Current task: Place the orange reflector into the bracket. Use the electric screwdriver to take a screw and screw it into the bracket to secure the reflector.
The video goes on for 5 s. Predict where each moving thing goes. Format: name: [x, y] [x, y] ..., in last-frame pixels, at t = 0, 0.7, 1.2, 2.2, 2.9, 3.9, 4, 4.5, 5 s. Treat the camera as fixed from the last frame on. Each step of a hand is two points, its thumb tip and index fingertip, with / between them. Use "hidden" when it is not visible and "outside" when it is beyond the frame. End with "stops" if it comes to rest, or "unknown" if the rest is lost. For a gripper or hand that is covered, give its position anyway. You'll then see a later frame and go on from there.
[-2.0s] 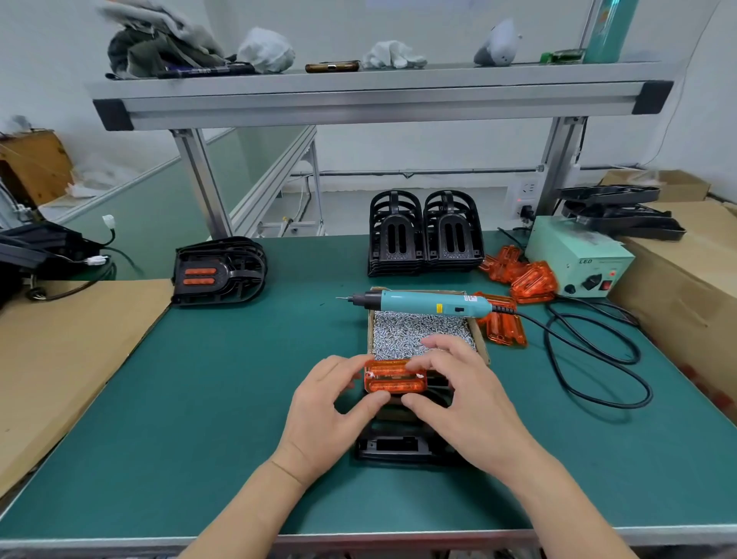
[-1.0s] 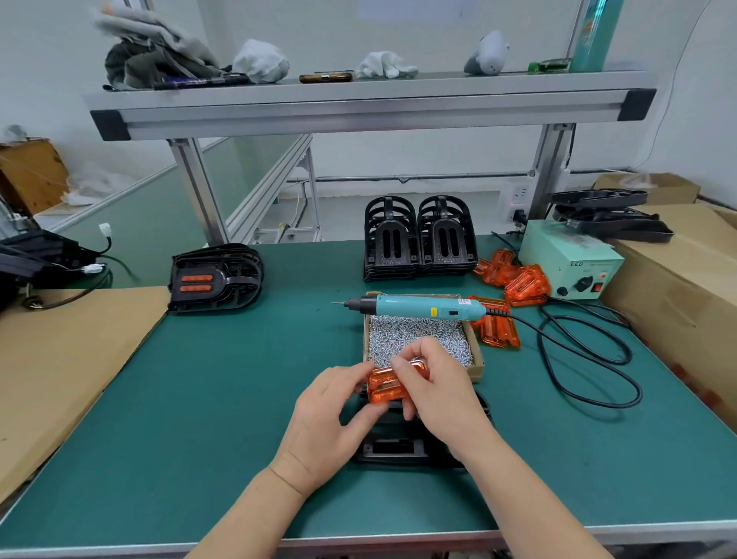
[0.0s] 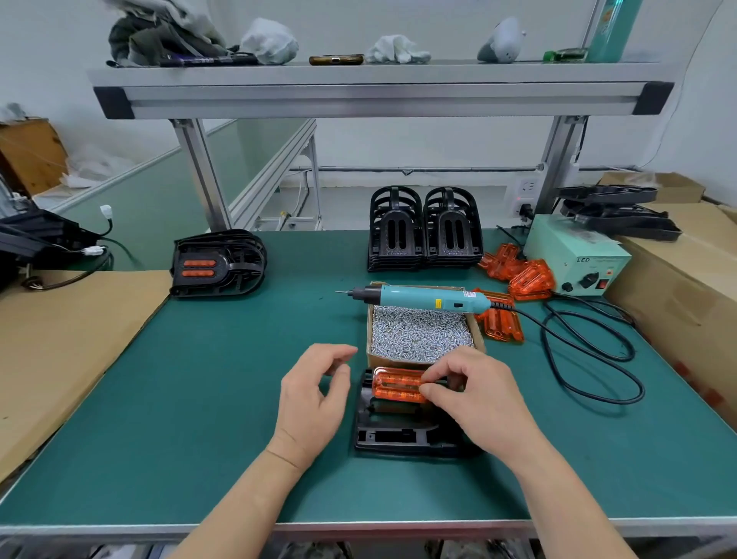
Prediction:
orange reflector: [401, 385] [397, 412] [398, 410] stops
teal electric screwdriver: [423, 299] [423, 299] [423, 299] [493, 302] [490, 321] [500, 321] [500, 323] [504, 320] [510, 322]
left hand: [341, 364]/[355, 351] [376, 397]/[375, 403] [374, 395]/[377, 393] [408, 425]/[390, 374] [391, 335]/[397, 323] [406, 382]/[413, 373] [408, 384]/[414, 373] [407, 372]/[418, 362] [406, 367]/[424, 342]
right hand: [419, 386]/[425, 386] [410, 402]/[412, 404] [425, 297]/[425, 306] [477, 281]/[477, 285] [483, 285]/[474, 296] [496, 279]/[494, 294] [494, 282]/[492, 296] [497, 285]/[495, 295] [495, 291]/[498, 298]

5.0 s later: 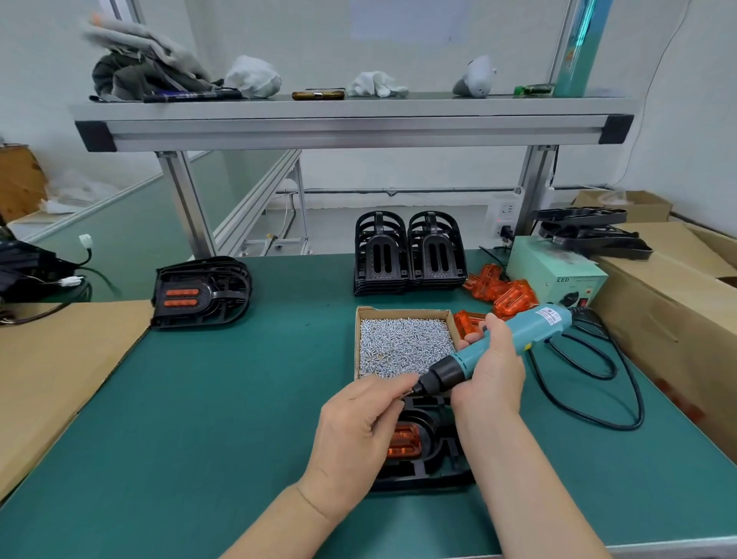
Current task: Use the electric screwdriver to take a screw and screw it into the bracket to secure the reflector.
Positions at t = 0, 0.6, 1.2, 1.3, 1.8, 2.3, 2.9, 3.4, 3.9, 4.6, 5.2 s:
teal electric screwdriver: [495, 347] [523, 326] [488, 321] [485, 321] [460, 318] [485, 302] [510, 315] [509, 318] [512, 312] [503, 316] [488, 315]
small silver screw: [413, 406] [425, 423] [417, 436] hidden hidden hidden hidden hidden hidden hidden hidden
small silver screw: hidden hidden hidden hidden hidden hidden hidden hidden [398, 390] [398, 397] [385, 404]
left hand: [394, 396]/[411, 370] [398, 448]/[393, 432] [405, 452]/[399, 438] [406, 453]/[404, 442] [399, 445]/[403, 444] [403, 443]/[407, 444] [388, 355]/[397, 355] [397, 364]/[399, 369] [392, 394]/[397, 392] [395, 404]/[398, 396] [379, 408]/[380, 405]
right hand: [480, 315]/[483, 322] [495, 304]/[501, 320] [452, 312]/[461, 326] [445, 312]/[452, 328] [422, 316]/[432, 334] [439, 295]/[444, 305] [499, 284]/[491, 299] [496, 288]/[493, 303] [507, 275]/[497, 291] [493, 282]/[486, 297] [471, 287]/[467, 305]

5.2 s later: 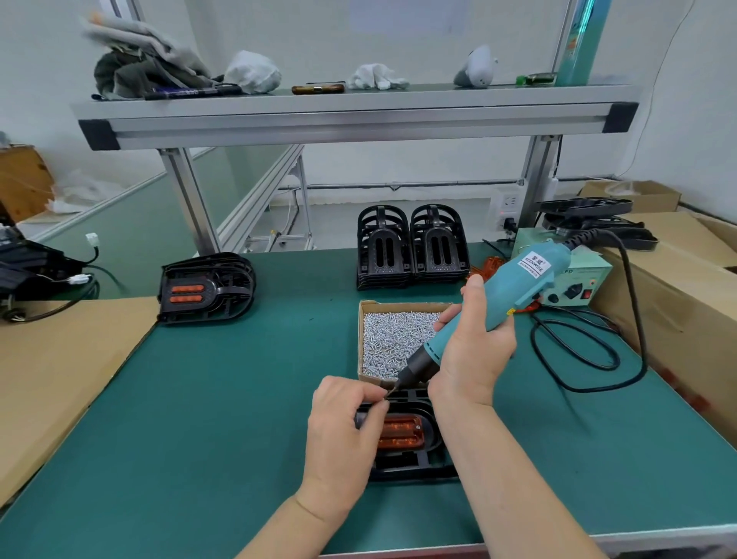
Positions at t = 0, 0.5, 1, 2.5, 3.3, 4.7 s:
teal electric screwdriver: [489, 307] [442, 306] [418, 308] [386, 313] [427, 322] [424, 323]
left hand: [381, 400]/[383, 397] [388, 483]/[350, 369] [386, 481]/[348, 372] [386, 479]/[365, 430] [384, 475]/[365, 439] [383, 473]/[360, 445]
right hand: [472, 279]/[468, 297] [411, 287]/[415, 299] [384, 299]/[392, 315] [349, 308]/[361, 322] [429, 298]/[424, 310] [452, 392]/[467, 392]

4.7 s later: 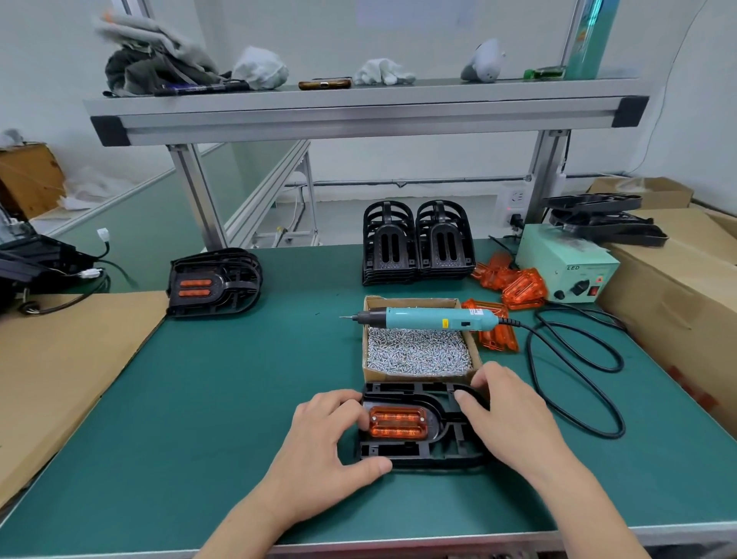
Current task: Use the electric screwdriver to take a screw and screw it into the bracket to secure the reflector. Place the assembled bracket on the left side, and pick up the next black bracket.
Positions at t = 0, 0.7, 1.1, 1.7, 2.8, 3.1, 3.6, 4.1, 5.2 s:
orange reflector: [398, 422] [366, 392] [347, 375] [321, 344] [192, 296] [194, 297] [197, 299] [184, 301] [184, 301]
black plastic bracket: [424, 425] [398, 397] [377, 373] [346, 351] [212, 295] [214, 296] [215, 299] [202, 303] [202, 303]
left hand: [389, 464]/[366, 436] [334, 400]/[335, 404] [327, 396]/[304, 361] [317, 379]/[327, 405] [199, 327]/[204, 324] [198, 318]/[198, 320] [240, 314]/[247, 328] [253, 324]/[255, 313] [321, 352]/[315, 367]
right hand: [457, 387]/[472, 386] [455, 408]/[436, 384] [434, 389]/[424, 388] [397, 379]/[386, 381] [374, 407]/[364, 391] [373, 405]/[362, 387] [374, 407]/[361, 388] [375, 406]/[362, 387] [417, 268]/[408, 265]

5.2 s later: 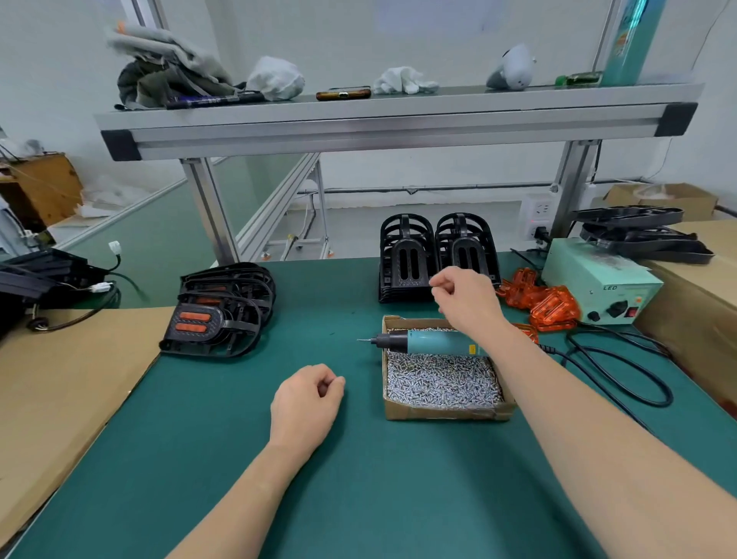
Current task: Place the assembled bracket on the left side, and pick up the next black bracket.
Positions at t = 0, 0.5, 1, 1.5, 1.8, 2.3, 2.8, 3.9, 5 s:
black plastic bracket: [408, 254] [410, 254] [402, 260] [401, 283] [398, 319] [409, 338] [421, 361] [442, 451] [451, 470]
left hand: [337, 378]/[330, 394] [338, 375]/[332, 392] [336, 375]/[331, 391] [368, 361]/[345, 330] [403, 368]/[409, 321] [393, 366]/[402, 339] [363, 347]/[392, 338] [375, 413]/[353, 453] [385, 443]/[370, 461]
right hand: [439, 287]/[429, 284] [445, 284]/[434, 279] [438, 276]/[436, 282] [452, 311]/[449, 315] [452, 356]/[452, 362] [446, 374]/[450, 328] [484, 358]/[484, 335] [500, 428]/[497, 431] [541, 373]/[544, 372]

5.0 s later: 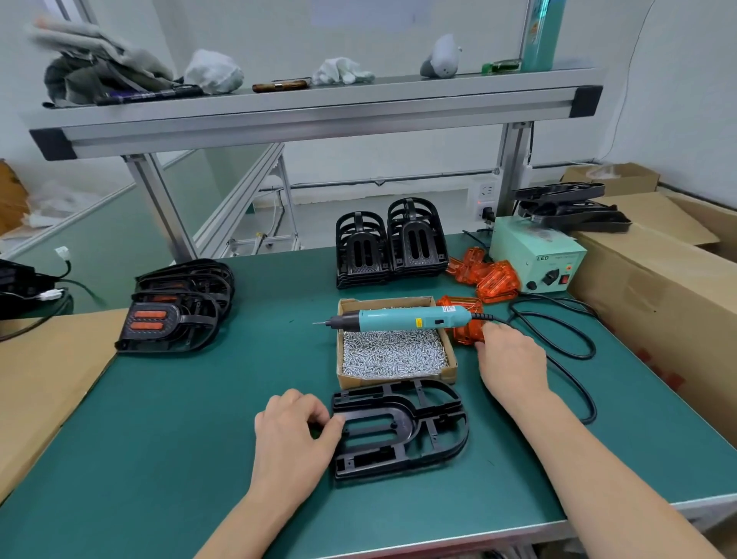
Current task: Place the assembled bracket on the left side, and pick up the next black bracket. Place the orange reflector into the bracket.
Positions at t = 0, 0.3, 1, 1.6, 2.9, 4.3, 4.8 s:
orange reflector: [474, 331] [482, 336] [451, 369] [406, 396] [379, 398] [367, 407] [373, 414]
left hand: [341, 416]/[325, 432] [342, 415]/[327, 429] [339, 409]/[328, 422] [385, 410]/[376, 362] [370, 423]/[365, 379] [361, 428]/[354, 387] [330, 417]/[342, 409]
right hand: [484, 340]/[487, 340] [500, 345]/[500, 351] [482, 389]/[466, 365] [444, 404]/[422, 383] [426, 399]/[414, 384] [396, 404]/[395, 402] [394, 405]/[399, 406]

